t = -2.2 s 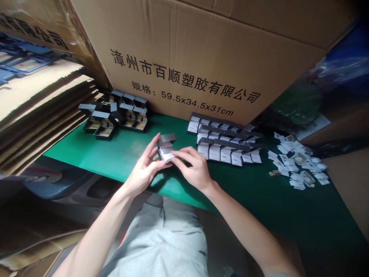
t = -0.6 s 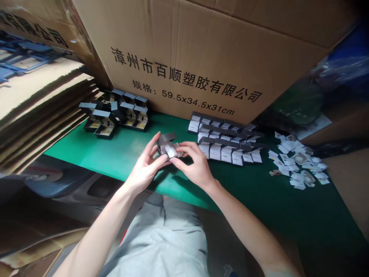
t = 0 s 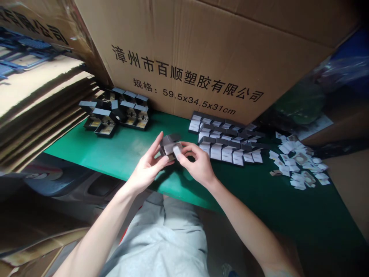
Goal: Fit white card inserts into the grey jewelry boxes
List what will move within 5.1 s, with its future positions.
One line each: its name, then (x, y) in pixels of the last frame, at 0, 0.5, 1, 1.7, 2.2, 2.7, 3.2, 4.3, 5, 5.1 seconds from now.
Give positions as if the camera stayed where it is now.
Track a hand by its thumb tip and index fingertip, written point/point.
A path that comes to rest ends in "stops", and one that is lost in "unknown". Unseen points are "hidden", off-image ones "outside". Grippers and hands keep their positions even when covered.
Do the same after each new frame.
grey hinged jewelry box: (170, 148) (168, 146) (170, 148) (164, 151) (159, 154) (158, 156) (159, 156) (160, 157) (159, 160) (158, 162)
white padded insert: (178, 152) (175, 155) (181, 165) (184, 172) (180, 175) (177, 180) (175, 183) (174, 186) stops
left hand: (168, 156)/(160, 132) (168, 154)/(160, 131) (169, 156)/(165, 135) (165, 158)/(161, 142) (166, 157)/(160, 147) (164, 150)/(160, 149) (165, 150)/(162, 146) (170, 157)/(161, 146) (169, 160)/(164, 148) (169, 161)/(164, 150)
right hand: (177, 154)/(181, 158) (176, 162)/(176, 157) (183, 174)/(185, 168) (187, 181)/(187, 173) (182, 183)/(183, 176) (178, 187)/(179, 180) (175, 191)/(177, 184) (175, 194)/(176, 187) stops

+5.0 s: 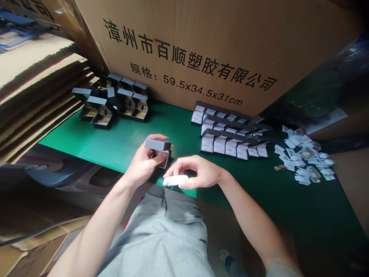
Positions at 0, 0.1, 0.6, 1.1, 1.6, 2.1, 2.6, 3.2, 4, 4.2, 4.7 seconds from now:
grey hinged jewelry box: (160, 153) (159, 155) (158, 148) (158, 149) (165, 140) (172, 145) stops
white padded insert: (175, 181) (175, 181) (175, 181) (175, 181) (182, 150) (186, 143) (177, 149) (178, 152) (176, 155) stops
left hand: (170, 153)/(165, 140) (170, 154)/(164, 142) (169, 149)/(163, 138) (168, 150)/(161, 139) (168, 149)/(170, 135) (171, 147)/(177, 136) (163, 143)/(171, 137) (171, 148)/(176, 137) (169, 153)/(173, 137) (169, 153)/(175, 140) (171, 154)/(176, 144)
right hand: (177, 189)/(178, 181) (177, 189)/(178, 181) (177, 189)/(177, 181) (177, 189)/(178, 182) (184, 156)/(184, 151) (192, 145)/(189, 142) (184, 153)/(181, 148) (182, 156)/(178, 150) (178, 160)/(174, 152) stops

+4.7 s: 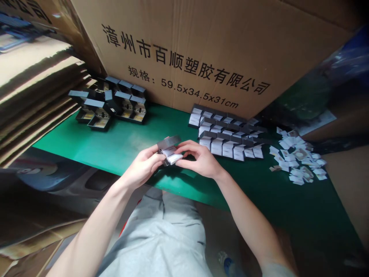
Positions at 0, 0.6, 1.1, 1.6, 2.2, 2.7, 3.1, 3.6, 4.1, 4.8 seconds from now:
white padded insert: (174, 158) (174, 158) (174, 159) (172, 159) (170, 159) (169, 158) (168, 157) (167, 155) stops
left hand: (169, 156)/(174, 146) (169, 158)/(175, 148) (170, 158)/(175, 150) (168, 150)/(167, 135) (170, 151)/(167, 133) (175, 165)/(167, 132) (173, 163)/(163, 129) (170, 162)/(164, 129) (167, 158)/(167, 135) (169, 159)/(168, 136)

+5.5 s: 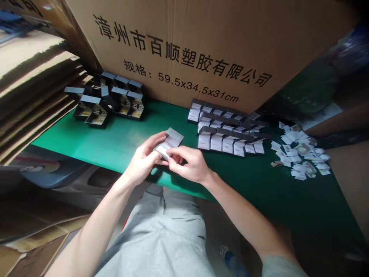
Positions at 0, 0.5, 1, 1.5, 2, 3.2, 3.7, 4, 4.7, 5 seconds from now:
grey hinged jewelry box: (170, 143) (169, 142) (174, 143) (167, 137) (165, 135) (167, 137) (167, 138) (168, 143) (171, 140) (176, 140)
white padded insert: (164, 150) (164, 149) (169, 149) (163, 143) (162, 142) (166, 145) (166, 146) (168, 151) (170, 147) (175, 145)
left hand: (164, 154)/(166, 133) (165, 156)/(166, 131) (167, 156)/(169, 134) (162, 142)/(163, 128) (161, 142)/(159, 127) (166, 146)/(164, 132) (167, 146)/(166, 133) (167, 146)/(167, 137) (173, 154)/(170, 142) (172, 153)/(175, 152)
right hand: (169, 158)/(165, 156) (171, 157)/(165, 154) (170, 158)/(162, 150) (175, 154)/(169, 144) (178, 148)/(173, 153) (166, 150)/(174, 159) (168, 149)/(176, 157) (169, 148)/(179, 158) (173, 144)/(182, 159) (175, 146)/(184, 162)

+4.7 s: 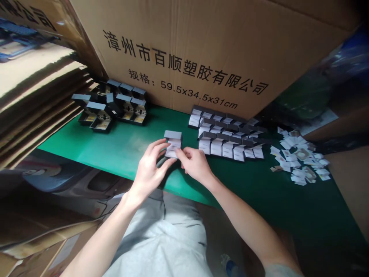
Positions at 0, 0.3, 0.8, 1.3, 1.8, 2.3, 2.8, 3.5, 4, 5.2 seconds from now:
grey hinged jewelry box: (172, 145) (177, 144) (192, 128) stops
white padded insert: (171, 152) (176, 150) (191, 133) stops
grey hinged jewelry box: (100, 118) (100, 118) (100, 118) (100, 118) (100, 118) (100, 118) (100, 118) (100, 118) (100, 118) (168, 149)
left hand: (175, 158)/(172, 147) (173, 158)/(177, 156) (184, 139)/(191, 136) (158, 161)/(167, 163) (171, 207)/(176, 192) (181, 228)/(186, 216) (180, 231)/(180, 230) (151, 214)/(149, 227) (108, 140)/(104, 127) (164, 162)/(162, 134)
right hand: (174, 149)/(183, 163) (176, 151)/(185, 167) (167, 167)/(180, 176) (172, 164)/(188, 173) (169, 162)/(187, 172) (168, 162)/(185, 174) (169, 163)/(182, 175) (169, 164)/(182, 176) (168, 164)/(181, 175) (167, 163)/(166, 163)

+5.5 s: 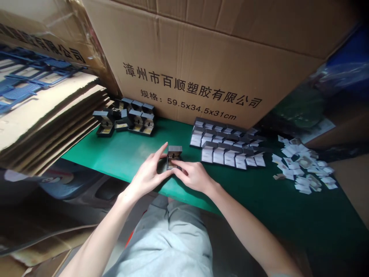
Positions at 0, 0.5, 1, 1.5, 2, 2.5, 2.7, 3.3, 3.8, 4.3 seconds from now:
grey hinged jewelry box: (174, 158) (173, 157) (174, 156) (175, 156) (176, 155) (175, 156) (176, 155) (170, 150) (161, 148) (162, 150)
white card insert: hidden hidden hidden hidden hidden hidden hidden (293, 156) (168, 160) (177, 152)
left hand: (172, 168)/(166, 143) (172, 168)/(167, 144) (174, 167)/(166, 143) (175, 167)/(166, 142) (176, 167)/(165, 141) (175, 166)/(165, 141) (176, 167)/(166, 141) (170, 163)/(157, 136) (165, 162)/(158, 141) (165, 163)/(155, 142)
right hand: (173, 169)/(171, 163) (173, 170)/(170, 169) (267, 153)/(260, 155) (283, 170)/(278, 166) (297, 178)/(304, 175) (300, 181)/(309, 174) (295, 176)/(293, 166) (293, 154)/(291, 146) (168, 160)/(167, 154) (179, 153)/(181, 144)

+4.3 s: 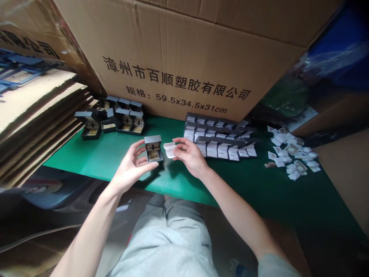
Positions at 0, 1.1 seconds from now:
grey hinged jewelry box: (153, 149) (166, 163)
left hand: (158, 162)/(147, 141) (165, 177)/(163, 148)
right hand: (171, 150)/(173, 141) (162, 164)/(166, 141)

